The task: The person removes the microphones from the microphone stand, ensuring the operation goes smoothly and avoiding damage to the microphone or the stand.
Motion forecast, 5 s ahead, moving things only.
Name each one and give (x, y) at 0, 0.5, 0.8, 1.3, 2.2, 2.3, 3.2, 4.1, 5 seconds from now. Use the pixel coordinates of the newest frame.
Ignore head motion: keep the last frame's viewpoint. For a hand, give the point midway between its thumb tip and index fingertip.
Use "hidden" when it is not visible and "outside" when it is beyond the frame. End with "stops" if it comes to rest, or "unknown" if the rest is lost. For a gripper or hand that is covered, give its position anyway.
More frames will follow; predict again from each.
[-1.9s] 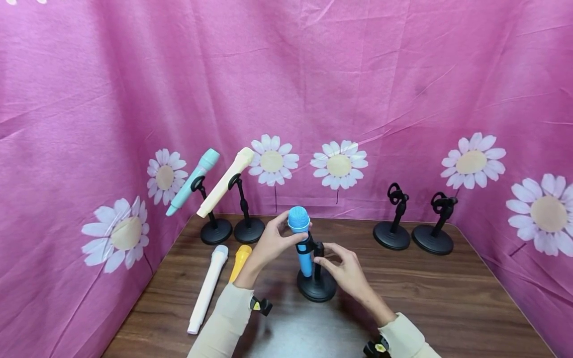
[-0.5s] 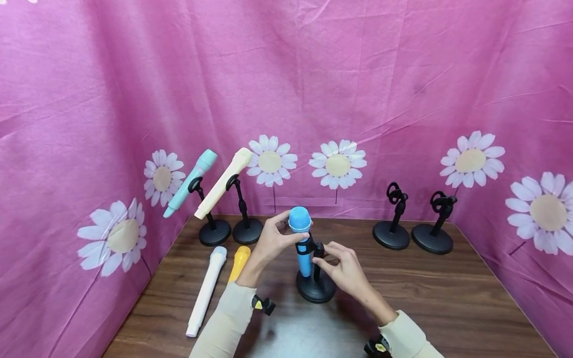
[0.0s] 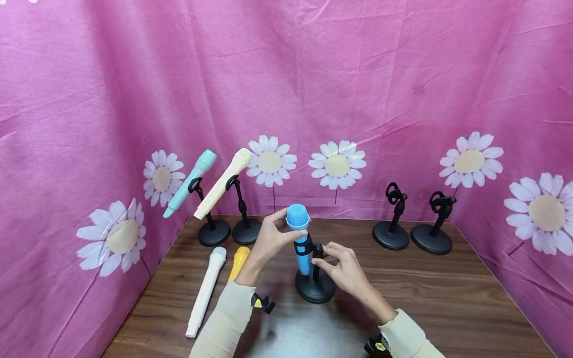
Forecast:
blue microphone: (302, 245) (301, 238) (299, 234) (298, 230) (297, 224) (296, 224) (296, 223) (291, 215) (283, 195)
left hand: (310, 221) (309, 215) (308, 211) (306, 205) (306, 198) (306, 198) (306, 197) (299, 189) (288, 163)

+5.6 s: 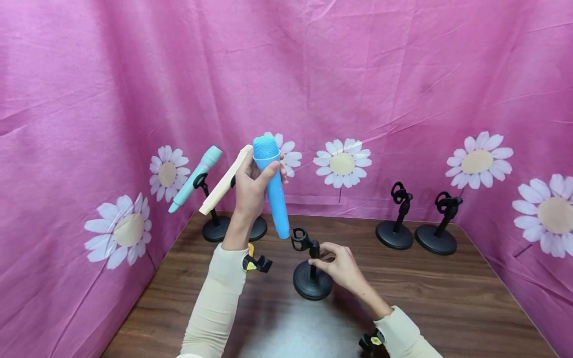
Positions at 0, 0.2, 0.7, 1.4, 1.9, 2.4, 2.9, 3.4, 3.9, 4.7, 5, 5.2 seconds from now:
blue microphone: (275, 190) (271, 193) (261, 204) (257, 230) (255, 245) (258, 259) (256, 272) (257, 282) stops
left hand: (280, 155) (277, 157) (270, 165) (270, 195) (271, 211) (274, 226) (271, 242) (270, 251) (271, 256) (269, 253) (277, 246) (287, 240)

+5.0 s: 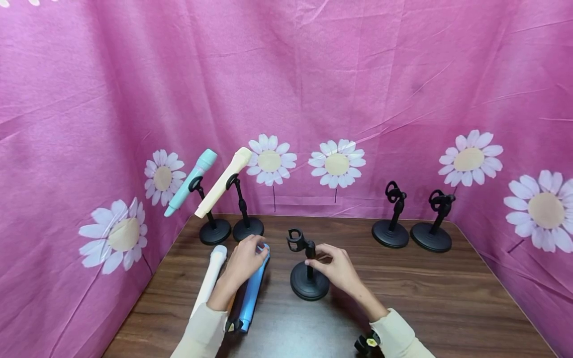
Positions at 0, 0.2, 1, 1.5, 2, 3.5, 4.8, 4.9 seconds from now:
black microphone stand: (310, 267) (310, 267) (309, 268) (310, 267) (318, 261) (349, 218) (354, 216) (354, 216)
left hand: (273, 247) (283, 241) (307, 247) (318, 255) (325, 244) (342, 195) (348, 193) (347, 192)
right hand: (312, 261) (312, 261) (314, 274) (315, 274) (323, 265) (354, 224) (361, 222) (361, 222)

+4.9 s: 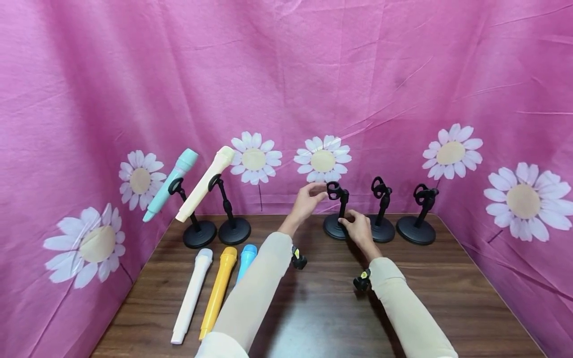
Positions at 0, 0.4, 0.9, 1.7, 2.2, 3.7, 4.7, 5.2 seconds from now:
cream microphone: (206, 183) (206, 183) (206, 183) (206, 183) (208, 180) (222, 179) (242, 176) (256, 177)
black microphone stand: (228, 212) (228, 212) (228, 212) (228, 212) (228, 210) (238, 211) (260, 210) (272, 216)
left hand: (334, 190) (323, 186) (287, 186) (234, 185) (217, 173) (227, 178) (248, 176) (260, 179)
right hand: (348, 218) (349, 220) (317, 227) (265, 218) (247, 206) (239, 206) (262, 205) (274, 212)

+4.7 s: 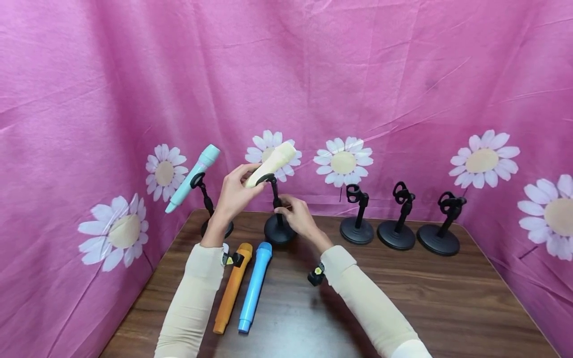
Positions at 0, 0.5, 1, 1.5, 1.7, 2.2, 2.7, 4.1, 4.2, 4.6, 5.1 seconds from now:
cream microphone: (261, 174) (276, 176) (294, 184) (311, 197) (317, 202) (324, 212) (324, 212) (316, 217) (316, 218) (315, 219) (316, 223)
black microphone stand: (278, 209) (289, 216) (306, 228) (318, 241) (322, 246) (327, 256) stops
left hand: (268, 174) (280, 178) (298, 187) (316, 202) (323, 207) (330, 217) (330, 218) (322, 222) (322, 223) (321, 225) (324, 228)
right hand: (280, 203) (291, 212) (307, 223) (322, 238) (325, 243) (330, 253) (331, 254) stops

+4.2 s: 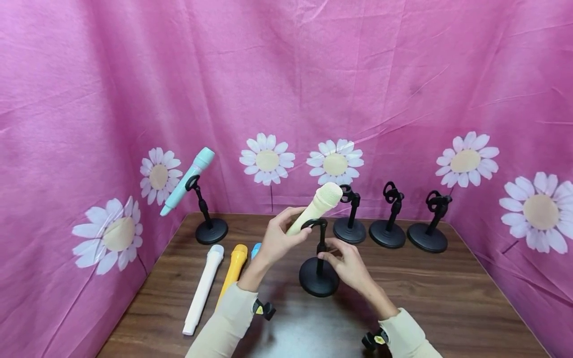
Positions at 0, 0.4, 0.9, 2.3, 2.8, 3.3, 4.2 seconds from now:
left hand: (316, 221) (315, 224) (317, 227) (324, 230) (319, 214) (325, 211) (326, 205)

